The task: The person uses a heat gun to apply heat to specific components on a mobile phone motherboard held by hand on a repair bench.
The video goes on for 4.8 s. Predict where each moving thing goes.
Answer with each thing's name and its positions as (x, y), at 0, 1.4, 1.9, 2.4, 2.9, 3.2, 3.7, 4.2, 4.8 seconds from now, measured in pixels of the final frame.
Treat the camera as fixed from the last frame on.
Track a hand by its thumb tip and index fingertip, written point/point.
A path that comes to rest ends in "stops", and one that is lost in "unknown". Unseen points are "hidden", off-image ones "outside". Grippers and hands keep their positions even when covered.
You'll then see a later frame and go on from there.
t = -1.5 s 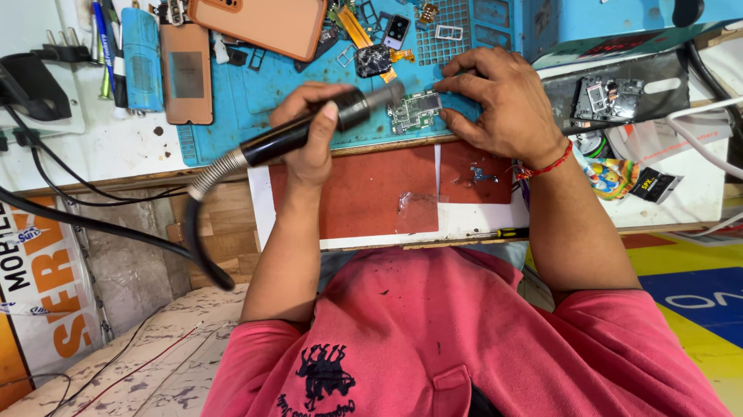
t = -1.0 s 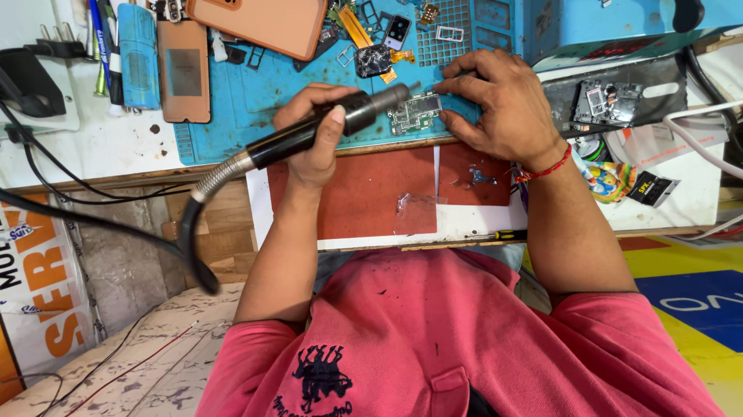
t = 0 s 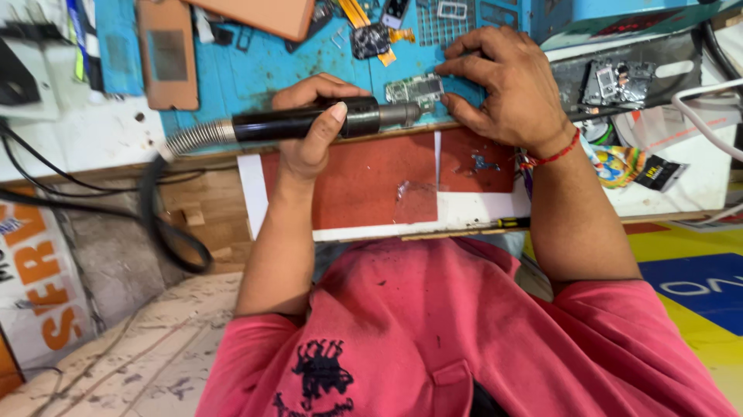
left hand: (337, 104)/(348, 89) (338, 101)/(347, 85) (338, 98)/(343, 82) (333, 96)/(340, 81) (345, 103)/(348, 86) (350, 104)/(354, 86) (350, 104)/(355, 85) (351, 110)/(357, 89) (334, 109)/(348, 93)

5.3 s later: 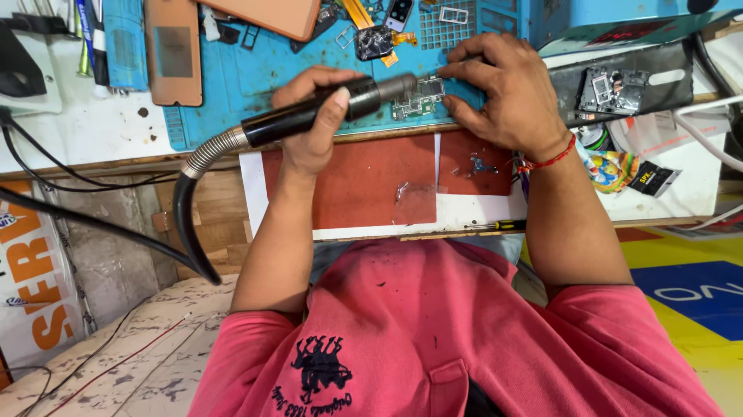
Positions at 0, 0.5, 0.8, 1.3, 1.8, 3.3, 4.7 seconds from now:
black heat gun with hose: (308, 115) (311, 119) (317, 123) (311, 126) (322, 120) (317, 118) (311, 121)
left hand: (347, 99)/(355, 86) (350, 104)/(358, 86) (356, 108)/(361, 88) (351, 111)/(357, 92) (360, 105)/(363, 86) (358, 105)/(359, 83) (349, 106)/(354, 86)

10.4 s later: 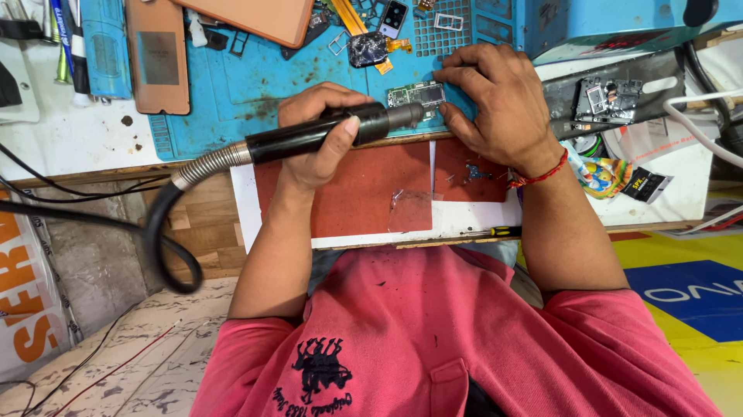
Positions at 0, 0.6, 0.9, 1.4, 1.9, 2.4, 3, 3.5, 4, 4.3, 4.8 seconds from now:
black heat gun with hose: (312, 136) (313, 131) (309, 125) (312, 134) (316, 136) (309, 135) (303, 129) (306, 121) (310, 129) stops

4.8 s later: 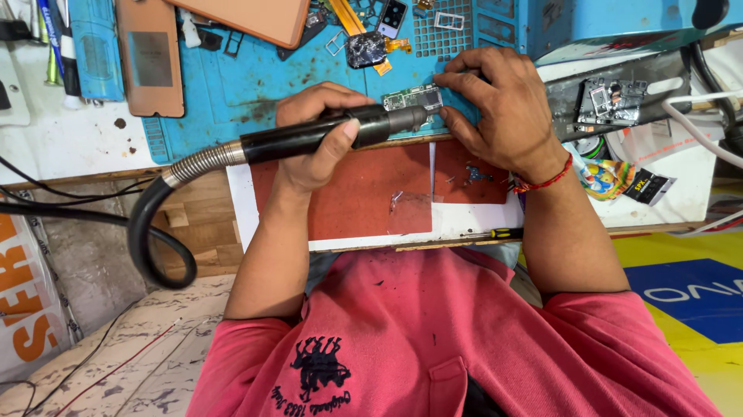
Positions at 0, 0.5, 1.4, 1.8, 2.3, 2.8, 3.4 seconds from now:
black heat gun with hose: (310, 137) (299, 138) (286, 127) (124, 140) outside outside (25, 134)
left hand: (351, 119)/(355, 98) (336, 121)/(346, 105) (311, 106)/(283, 78) (72, 216)/(83, 128) outside outside outside

